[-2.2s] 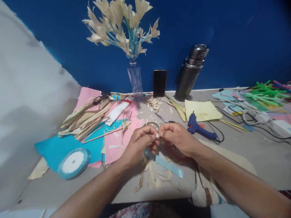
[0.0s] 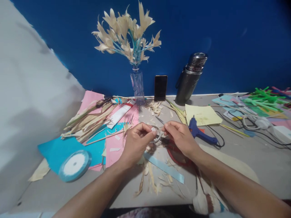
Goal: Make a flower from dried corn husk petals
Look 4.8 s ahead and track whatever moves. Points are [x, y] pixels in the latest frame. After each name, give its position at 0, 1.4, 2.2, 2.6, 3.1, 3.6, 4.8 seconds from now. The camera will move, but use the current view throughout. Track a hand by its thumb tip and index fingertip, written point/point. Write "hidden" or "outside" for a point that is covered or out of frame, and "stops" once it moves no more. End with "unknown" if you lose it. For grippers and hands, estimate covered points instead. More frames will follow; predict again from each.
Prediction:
left hand: [158, 132]/[151, 135] [156, 133]/[154, 138] [153, 138]/[155, 143] [154, 138]/[157, 143] [152, 131]/[150, 135] [157, 144]/[157, 146] [121, 135]/[121, 141]
right hand: [165, 124]/[164, 134] [161, 133]/[160, 138] [161, 133]/[163, 138] [161, 133]/[163, 137] [161, 133]/[160, 136] [165, 131]/[166, 133] [164, 131]/[166, 134]

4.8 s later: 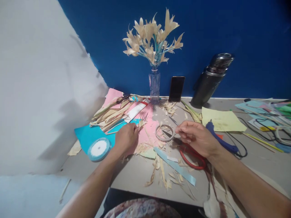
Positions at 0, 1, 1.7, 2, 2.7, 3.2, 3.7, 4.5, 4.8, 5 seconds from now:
small corn husk flower: [141, 124] [174, 128] [173, 135] [169, 132] [165, 128] [164, 130] [165, 131] [169, 138] stops
small piece of adhesive tape: [174, 133] [174, 137] [178, 140] [179, 138] hidden hidden hidden [179, 144] [178, 151] [177, 150]
left hand: [137, 129]/[137, 134] [162, 133]/[162, 138] [172, 141]/[168, 141] [168, 138]/[163, 138] [165, 134]/[161, 136] [164, 136]/[162, 134] [165, 137]/[160, 135] [168, 143]/[167, 139] [167, 142]/[166, 138] [166, 141]/[166, 135]
right hand: [180, 129]/[181, 132] [181, 134]/[181, 137] [180, 135]/[181, 138] [188, 134]/[187, 137] [183, 148]/[183, 150] [176, 147]/[176, 149] [173, 149]/[174, 153] [186, 144]/[186, 146] [183, 150]/[182, 152] [184, 149]/[183, 151]

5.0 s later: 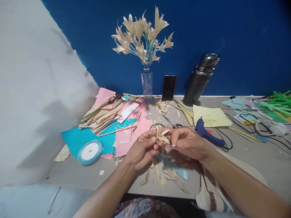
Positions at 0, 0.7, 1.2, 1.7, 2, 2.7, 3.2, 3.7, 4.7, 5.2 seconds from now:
small corn husk flower: [161, 136] [162, 136] [158, 136] [153, 133] [156, 133] [157, 132] [162, 138] [162, 141] [166, 129] [161, 133]
small piece of adhesive tape: [170, 148] [169, 148] [171, 143] [163, 132] [162, 135] hidden hidden hidden hidden hidden
left hand: [159, 139]/[159, 133] [161, 139]/[162, 136] [157, 136]/[155, 140] [157, 137]/[158, 133] [159, 138]/[159, 137] [160, 137]/[159, 139] [158, 135]/[158, 139] [157, 137]/[160, 136] [160, 137]/[166, 132] [162, 142]/[157, 143]
right hand: [176, 146]/[175, 148] [176, 147]/[173, 148] [176, 144]/[176, 145] [166, 131]/[166, 135] [164, 134]/[164, 139] [164, 139]/[165, 144] [164, 142]/[160, 145] [166, 144]/[163, 147] [166, 133]/[164, 135] [164, 144]/[161, 146]

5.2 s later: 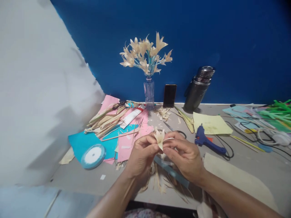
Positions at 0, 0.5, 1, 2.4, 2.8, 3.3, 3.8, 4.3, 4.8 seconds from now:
right hand: [163, 149]/[161, 150] [163, 147]/[159, 149] [163, 147]/[161, 150] [169, 143]/[165, 144] [169, 142]/[167, 144] [168, 144]/[166, 146] [170, 144]/[167, 146] [170, 144]/[170, 144] [168, 146]/[168, 149]

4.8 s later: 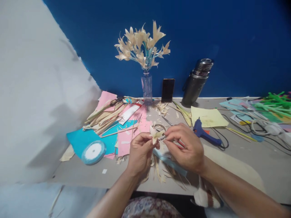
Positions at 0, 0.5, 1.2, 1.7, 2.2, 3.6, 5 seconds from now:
small corn husk flower: [156, 135] [157, 137] [159, 138] [158, 142] [156, 143] [161, 135] [159, 143]
left hand: [158, 141]/[152, 140] [160, 142]/[153, 142] [157, 143]/[155, 142] [159, 147]/[153, 146] [158, 145]/[153, 151] [158, 147]/[156, 140] [155, 144]/[158, 149]
right hand: [167, 140]/[167, 142] [165, 141]/[162, 143] [163, 145]/[160, 145] [164, 148]/[161, 147] [163, 145]/[158, 147] [164, 138]/[162, 142] [164, 143]/[163, 147]

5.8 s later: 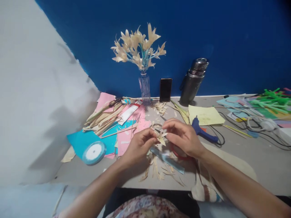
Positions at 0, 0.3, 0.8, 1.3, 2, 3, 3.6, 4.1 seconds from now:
small corn husk flower: [161, 138] [163, 138] [163, 141] [162, 141] [157, 133] [158, 129] [154, 129] [159, 136]
left hand: [157, 139]/[157, 141] [162, 139]/[159, 139] [160, 139]/[159, 141] [163, 141]/[160, 144] [158, 136]/[157, 138] [157, 135]/[155, 135] [156, 132]/[156, 135] [159, 137]/[157, 139]
right hand: [166, 134]/[163, 131] [164, 135]/[163, 136] [167, 134]/[163, 135] [165, 133]/[166, 139] [160, 137]/[158, 136] [157, 135]/[160, 140] [159, 137]/[157, 136] [160, 140]/[158, 138]

